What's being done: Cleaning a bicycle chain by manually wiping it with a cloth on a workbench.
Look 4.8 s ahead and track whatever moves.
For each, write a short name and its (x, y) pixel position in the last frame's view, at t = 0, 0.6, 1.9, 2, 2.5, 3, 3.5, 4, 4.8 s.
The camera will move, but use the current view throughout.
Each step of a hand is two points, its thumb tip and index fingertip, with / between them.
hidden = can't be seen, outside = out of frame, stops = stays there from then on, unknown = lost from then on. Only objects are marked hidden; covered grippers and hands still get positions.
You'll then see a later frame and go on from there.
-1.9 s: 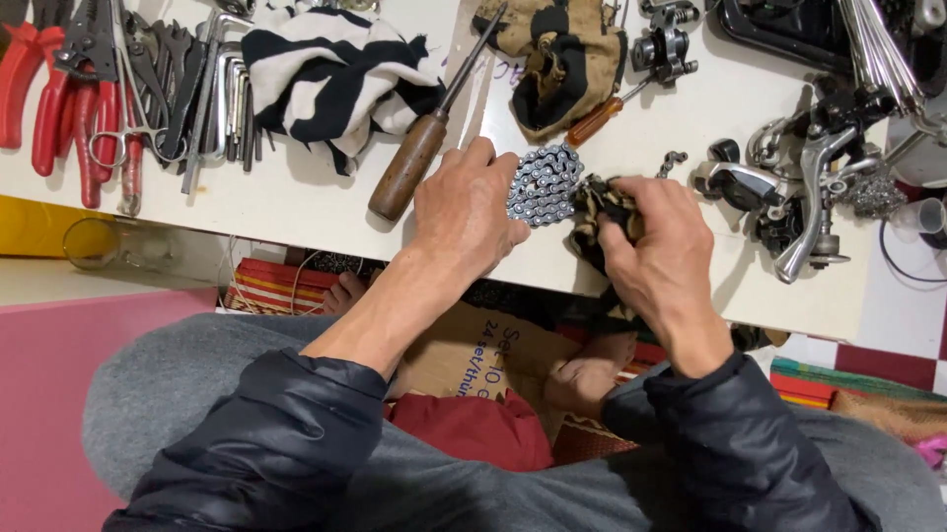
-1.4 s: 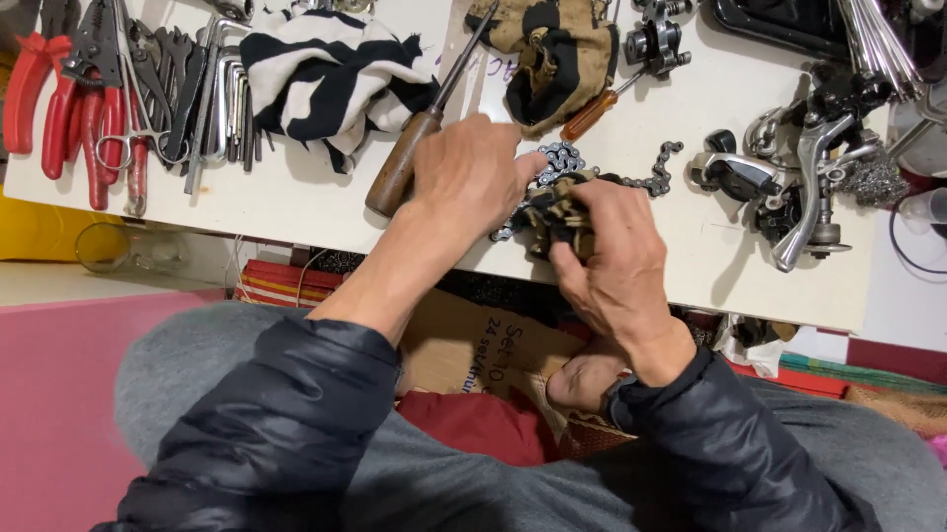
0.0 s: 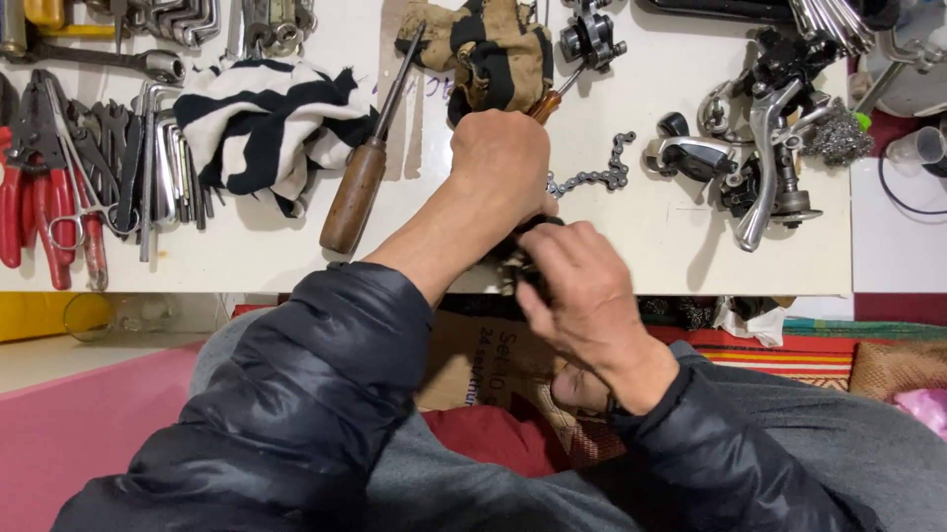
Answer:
silver bicycle chain: (562, 186) (540, 180) (525, 215) (529, 211) (525, 184) (511, 185) (502, 190) (510, 188) (493, 175)
dirty black and tan wiping rag: (521, 254) (719, 273) (680, 238) (680, 238) (680, 238) (680, 238) (680, 238) (680, 238) (517, 196)
left hand: (530, 201)/(510, 174) (522, 189)/(493, 164) (530, 176)/(495, 156) (531, 182)/(497, 158) (505, 231)/(482, 164) (464, 239)/(468, 163) (444, 244)/(468, 164) (474, 244)/(466, 164) (472, 239)/(460, 165)
right hand: (519, 274)/(523, 245) (622, 192)/(613, 177) (560, 227)/(545, 222) (565, 214)/(557, 208) (562, 195)/(563, 192) (558, 194)/(538, 178) (540, 219)/(524, 178) (574, 214)/(568, 178) (505, 221)/(497, 200)

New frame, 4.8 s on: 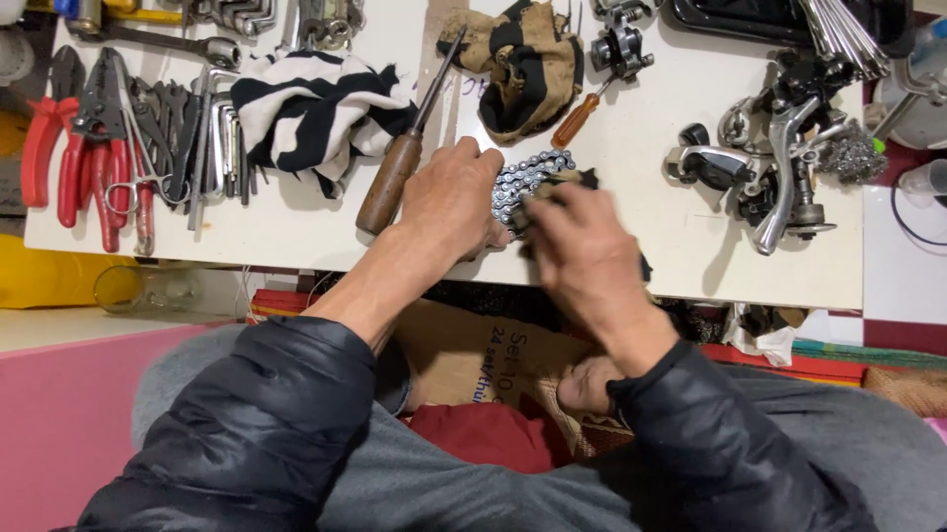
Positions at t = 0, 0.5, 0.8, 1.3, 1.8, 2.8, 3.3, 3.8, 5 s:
silver bicycle chain: (524, 182) (526, 191) (524, 175) (528, 183) (540, 189) (531, 195) (528, 196) (516, 204) (536, 193)
dirty black and tan wiping rag: (559, 199) (556, 198) (537, 195) (553, 194) (590, 183) (560, 178) (562, 176) (532, 172) (575, 196)
left hand: (499, 243)/(492, 170) (496, 242)/(492, 172) (500, 243)/(494, 171) (522, 235)/(498, 174) (521, 234)/(499, 180) (523, 233)/(505, 180) stops
right hand: (536, 226)/(530, 204) (553, 205)/(550, 196) (532, 213)/(527, 199) (559, 203)/(567, 161) (587, 174)/(599, 145) (567, 183)/(566, 155) (560, 171)/(575, 148) (538, 167)/(544, 142) (586, 204)/(585, 178)

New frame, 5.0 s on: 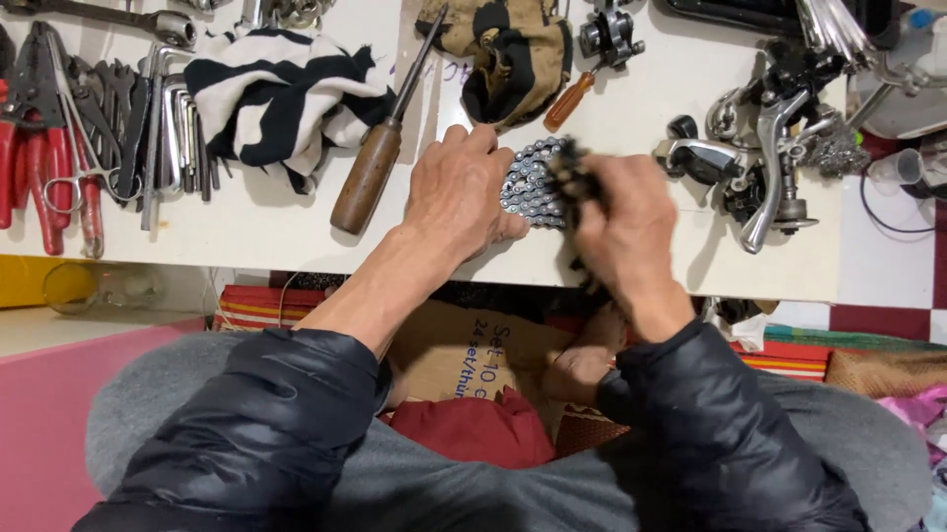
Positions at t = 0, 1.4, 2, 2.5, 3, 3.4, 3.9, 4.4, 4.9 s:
silver bicycle chain: (530, 185) (542, 167) (544, 180) (544, 182) (557, 174) (547, 200) (570, 229) (559, 214) (541, 204)
dirty black and tan wiping rag: (576, 189) (548, 213) (610, 202) (602, 191) (603, 218) (605, 216) (637, 254) (626, 268) (610, 250)
left hand: (518, 229)/(500, 176) (529, 228)/(503, 183) (528, 223)/(507, 180) (540, 234)/(520, 147) (542, 227)/(516, 173) (515, 189)/(513, 190) (552, 195)/(592, 189) (519, 188)/(528, 167) (500, 231)/(518, 161)
right hand: (582, 196)/(581, 170) (574, 215)/(565, 190) (617, 185)/(619, 160) (598, 186)/(612, 157) (604, 204)/(623, 181) (601, 190)/(608, 156) (648, 231)/(655, 201) (626, 263)/(616, 227) (605, 269)/(599, 228)

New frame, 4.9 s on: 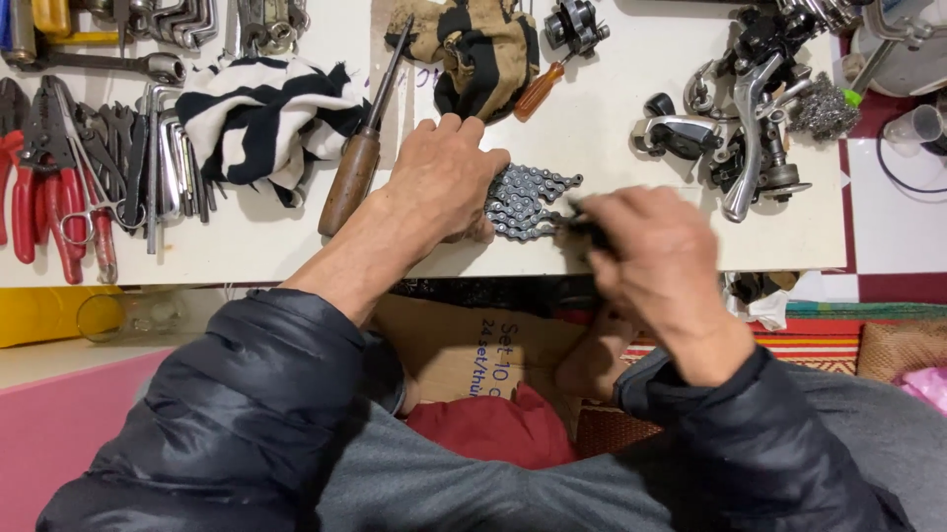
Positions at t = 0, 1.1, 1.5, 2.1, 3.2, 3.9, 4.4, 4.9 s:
silver bicycle chain: (522, 201) (497, 198) (500, 197) (511, 205) (518, 203) (514, 210) (520, 205) (525, 206)
dirty black and tan wiping rag: (589, 239) (523, 209) (516, 215) (542, 202) (571, 196) (542, 176) (578, 171) (581, 178)
left hand: (485, 231)/(496, 161) (490, 247)/(496, 176) (494, 250)/(501, 176) (495, 246)/(500, 176) (491, 252)/(498, 177) stops
right hand: (586, 259)/(575, 218) (540, 206)/(540, 181) (534, 205)/(538, 185) (554, 193)/(556, 167) (580, 161)/(578, 135) (556, 162)/(547, 133) (591, 151)/(589, 124) (603, 170)/(591, 139)

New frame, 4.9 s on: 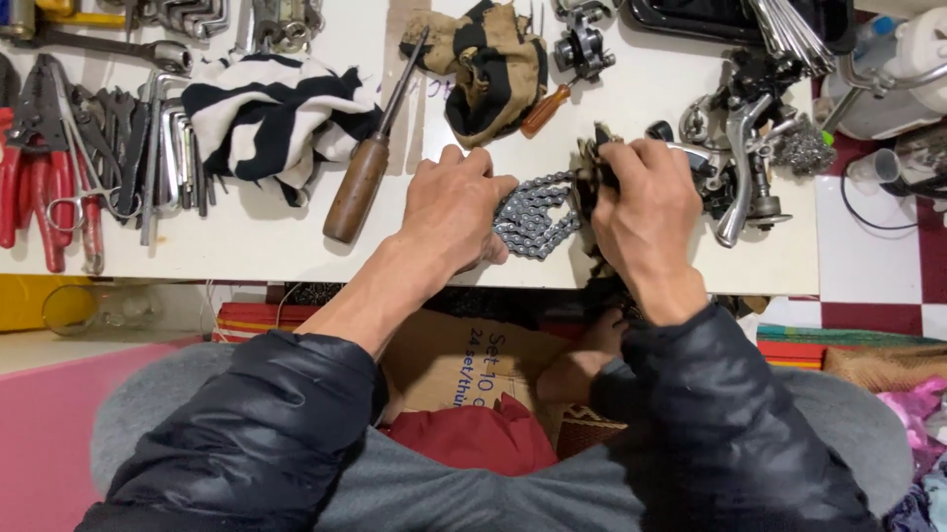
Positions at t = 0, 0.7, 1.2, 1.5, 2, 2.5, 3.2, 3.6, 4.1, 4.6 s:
silver bicycle chain: (534, 216) (525, 219) (525, 220) (529, 225) (542, 202) (524, 212) (516, 210) (513, 206) (522, 185) (499, 218)
dirty black and tan wiping rag: (595, 192) (678, 222) (678, 222) (678, 222) (678, 222) (678, 222) (629, 209) (573, 239) (516, 215) (516, 201)
left hand: (500, 261)/(509, 190) (499, 251)/(511, 185) (499, 268)/(491, 193) (499, 266)/(494, 208) (496, 183)/(501, 195) (524, 243)/(498, 179) (494, 255)/(477, 173) (504, 249)/(479, 181) (503, 259)/(483, 196) (509, 251)/(481, 192)
right hand: (610, 185)/(601, 155) (554, 251)/(546, 172) (553, 256)/(539, 181) (550, 258)/(548, 197) (563, 206)/(569, 201) (549, 251)/(550, 208) (625, 248)/(628, 196) (592, 253)/(581, 205) (536, 233)/(530, 216) (530, 211)/(534, 206)

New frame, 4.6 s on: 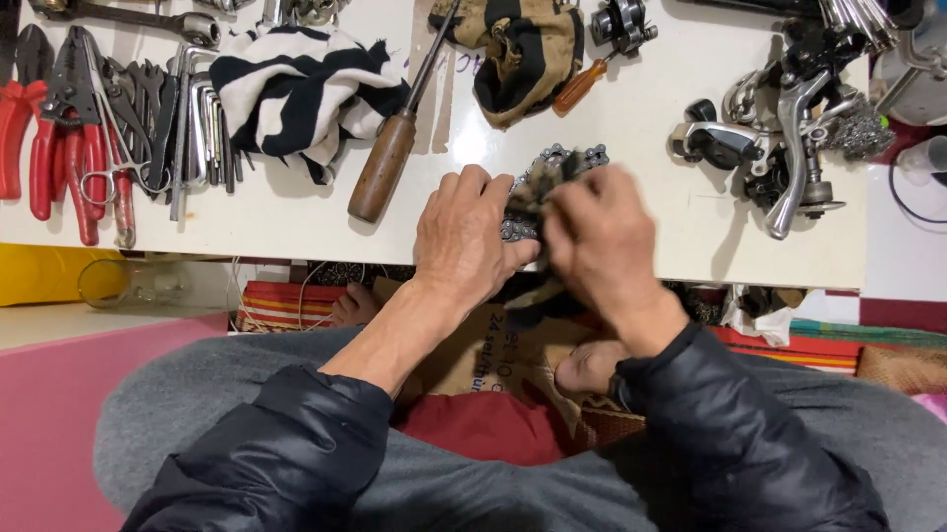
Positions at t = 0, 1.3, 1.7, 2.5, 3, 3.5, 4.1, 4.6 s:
silver bicycle chain: (524, 210) (542, 206) (537, 207) (526, 218) (531, 215) (528, 222) (556, 214) (539, 210)
dirty black and tan wiping rag: (547, 195) (582, 195) (574, 195) (545, 187) (563, 197) (549, 197) (608, 175) (559, 191)
left hand: (532, 245)/(506, 182) (534, 256)/(509, 189) (533, 256)/(510, 190) (525, 251)/(501, 168) (530, 257)/(503, 169) (531, 257)/(504, 168) (543, 256)/(532, 166) (548, 235)/(514, 206)
right hand: (557, 203)/(561, 198) (593, 171)/(597, 167) (589, 168)/(592, 168) (552, 187)/(558, 162) (572, 167)/(583, 142) (564, 171)/(570, 145) (631, 119)/(632, 103) (578, 129)/(578, 105)

